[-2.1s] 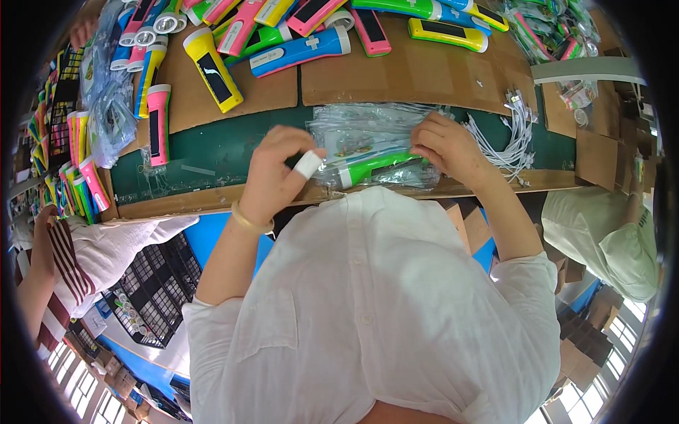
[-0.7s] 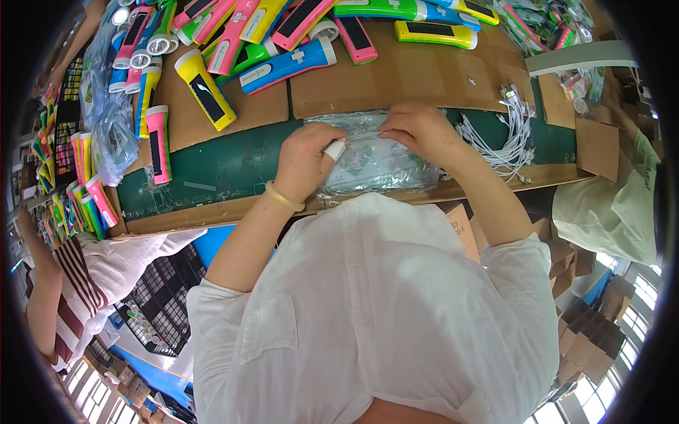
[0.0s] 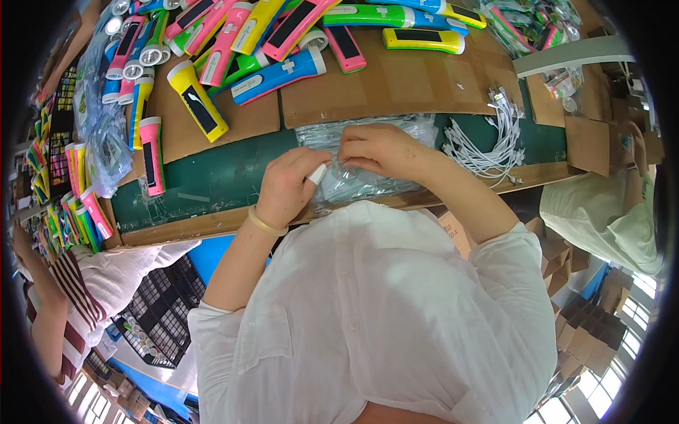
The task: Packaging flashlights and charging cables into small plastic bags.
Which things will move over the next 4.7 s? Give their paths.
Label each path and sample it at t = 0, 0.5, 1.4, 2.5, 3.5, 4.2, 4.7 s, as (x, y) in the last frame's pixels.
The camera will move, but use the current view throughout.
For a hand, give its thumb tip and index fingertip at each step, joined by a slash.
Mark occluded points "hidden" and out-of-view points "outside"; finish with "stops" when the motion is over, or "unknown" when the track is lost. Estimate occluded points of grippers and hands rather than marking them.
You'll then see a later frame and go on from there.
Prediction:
yellow and green flashlight: (423, 40) (423, 43) (363, 160) (378, 175) (368, 178) (354, 187) (363, 185)
clear plastic bag: (366, 176) (387, 169) (384, 183) (378, 180) (373, 179) (366, 187) (360, 183)
white charging cable: hidden hidden hidden (510, 146) (411, 154) (370, 166) (348, 173)
left hand: (319, 166)/(323, 156) (337, 192)/(357, 188) (345, 182)/(351, 175) (325, 180)/(323, 173) (322, 180)/(324, 174) (310, 179)/(311, 171) (296, 187)/(297, 181)
right hand: (353, 164)/(348, 157) (438, 42)/(444, 31) (372, 170)/(357, 131) (511, 143)/(512, 141) (452, 153)/(457, 155) (339, 176)/(343, 167) (389, 164)/(393, 158)

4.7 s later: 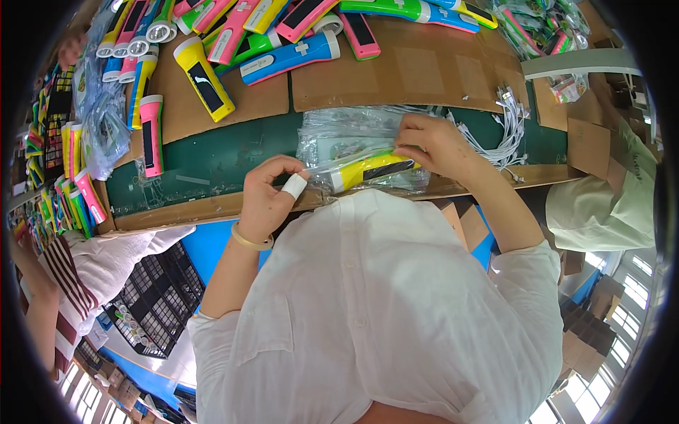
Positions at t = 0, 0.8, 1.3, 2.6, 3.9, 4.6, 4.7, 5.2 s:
yellow and green flashlight: (375, 170) (564, 23) hidden hidden hidden hidden hidden hidden
clear plastic bag: (368, 170) (563, 28) hidden hidden hidden hidden hidden hidden
pink and blue flashlight: (451, 19) (451, 19) (451, 19) (451, 19) (384, 164) (370, 175) (381, 172) (396, 169)
clear plastic bag: hidden (387, 148) (383, 156) (384, 152) (389, 177) (371, 189) (374, 184) (390, 174)
left hand: (301, 172)/(302, 165) (358, 136)/(361, 126) (357, 139)/(359, 128) (321, 158)/(327, 153) (344, 174)/(354, 168) (339, 177)/(352, 172) (333, 174)/(343, 167) (337, 167)/(338, 160)
right hand: (397, 153)/(401, 147) (585, 22)/(590, 24) (376, 139)/(374, 126) (411, 103)/(410, 94) (398, 175)/(384, 155) (362, 188)/(362, 165) (381, 175)/(379, 153) (494, 159)/(492, 156)

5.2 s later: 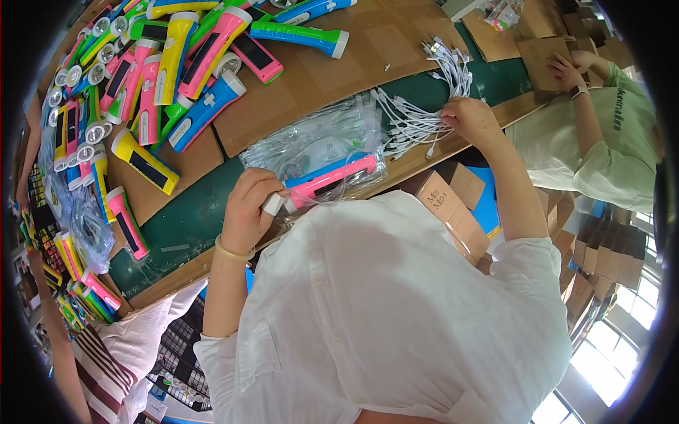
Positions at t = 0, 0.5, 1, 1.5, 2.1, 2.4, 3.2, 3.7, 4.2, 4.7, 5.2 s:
pink and blue flashlight: (331, 179) (324, 185) (315, 189) (296, 208) (314, 198) (324, 196) hidden hidden hidden hidden hidden
clear plastic bag: (336, 181) (333, 183) (322, 185) (314, 198) (317, 189) (328, 188) outside hidden hidden hidden hidden
white charging cable: (458, 101) (487, 38) (340, 169) (329, 199) hidden hidden hidden hidden hidden hidden hidden
blue and green flashlight: (300, 36) (300, 36) (300, 36) (300, 36) (300, 36) (300, 36) (300, 36) (300, 36) (300, 36) (300, 36) (337, 118)
clear plastic bag: hidden hidden hidden hidden hidden hidden (324, 170) (317, 172) (313, 178) (326, 166) (334, 169)
left hand: (284, 195)/(280, 189) (285, 194)/(281, 187) (273, 190)/(264, 178) (270, 199)/(270, 191) (282, 183)/(273, 169) (295, 174)/(301, 163) (296, 167)/(295, 159) (274, 178)/(276, 165) (271, 183)/(269, 171) (278, 197)/(284, 186) (297, 195)/(302, 188)
right hand: (449, 118)/(446, 115) (509, 55)/(499, 54) (360, 154)/(373, 147) (281, 198)/(277, 184) (346, 172)/(340, 162) (350, 170)/(345, 162) outside (320, 149)/(320, 142) (304, 166)/(287, 164) (338, 67)/(333, 46) (393, 115)/(356, 76)

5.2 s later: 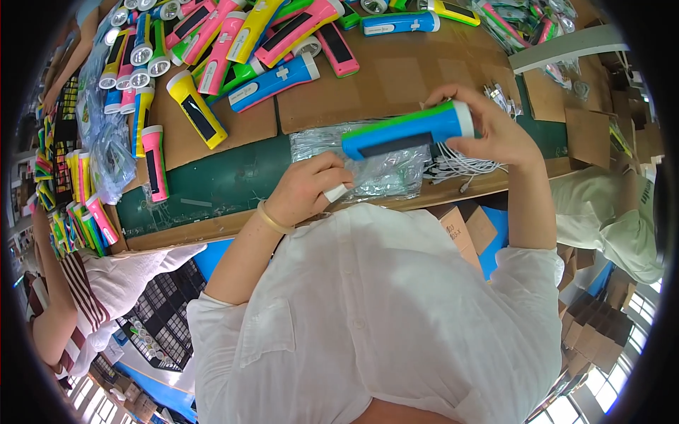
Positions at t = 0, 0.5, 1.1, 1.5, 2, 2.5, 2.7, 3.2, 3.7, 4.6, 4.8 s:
blue and green flashlight: (406, 130) (365, 159) (369, 187) (379, 178) (380, 177) (376, 178) (375, 178) (368, 179) (357, 189) (389, 75) (414, 57)
clear plastic bag: (382, 175) (378, 188) (380, 196) (381, 183) (381, 183) (377, 184) (376, 184) (365, 185) (361, 192) (415, 99) (441, 88)
white charging cable: hidden hidden hidden (501, 143) (541, 146) (435, 159) (451, 175) (377, 163) (384, 152) (404, 118) (432, 104)
left hand: (340, 188)/(348, 183) (344, 185)/(348, 179) (348, 185)/(349, 179) (338, 175)/(336, 166) (340, 181)/(338, 172) (337, 181)/(336, 175) (337, 182)/(337, 175) (317, 174)/(316, 159) (319, 173)/(324, 166) (323, 96)/(316, 58) (309, 58)/(320, 27)
right hand: (451, 143)/(430, 99) (381, 175)/(374, 146) (392, 185)/(378, 170) (485, 154)/(485, 150) (563, 135)/(550, 129) (467, 162)/(464, 163) (480, 173)/(476, 172) (400, 171)/(399, 167) (343, 175)/(342, 164) (350, 159)/(354, 137) (337, 155)/(347, 127)

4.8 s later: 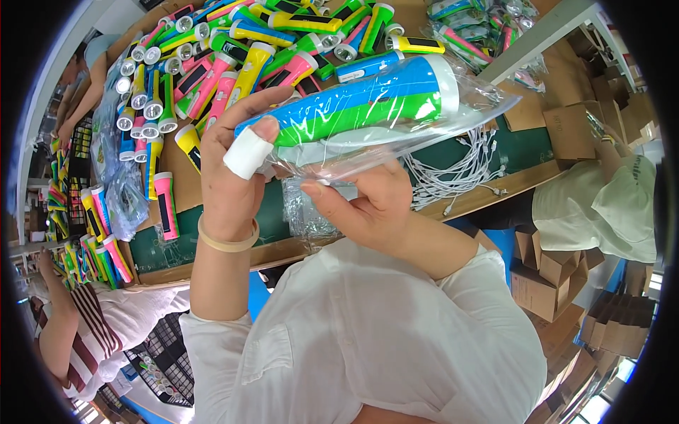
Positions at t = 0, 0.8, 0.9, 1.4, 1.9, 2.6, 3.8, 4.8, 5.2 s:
blue and green flashlight: (350, 104) hidden hidden hidden (294, 187) (329, 201) (319, 205) (346, 143) (340, 101)
clear plastic bag: (377, 123) outside hidden hidden (310, 190) (337, 202) (332, 216) (344, 204) (344, 197)
white charging cable: (371, 138) (578, 111) hidden hidden hidden hidden (309, 195) (320, 163) (320, 163)
right hand: (303, 189)/(305, 166) (235, 181)/(166, 58) unknown

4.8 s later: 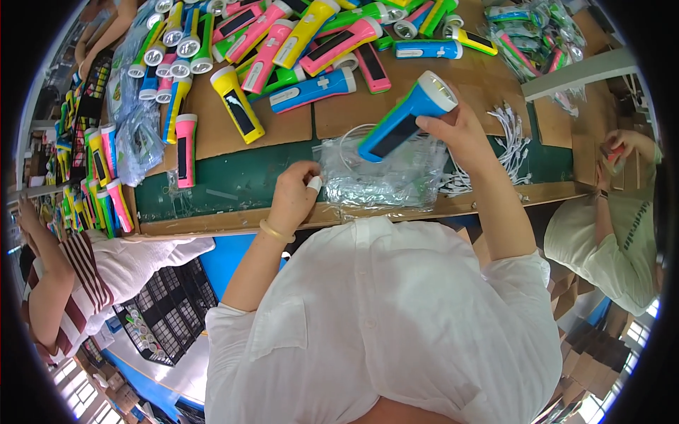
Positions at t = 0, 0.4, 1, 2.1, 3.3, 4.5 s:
blue and green flashlight: (405, 118) (437, 76) (623, 103) hidden hidden hidden
left hand: (317, 180)/(316, 163) (406, 121)/(365, 54) unknown
right hand: (415, 124)/(419, 82) (501, 82)/(488, 48) (639, 174)/(629, 103) unknown

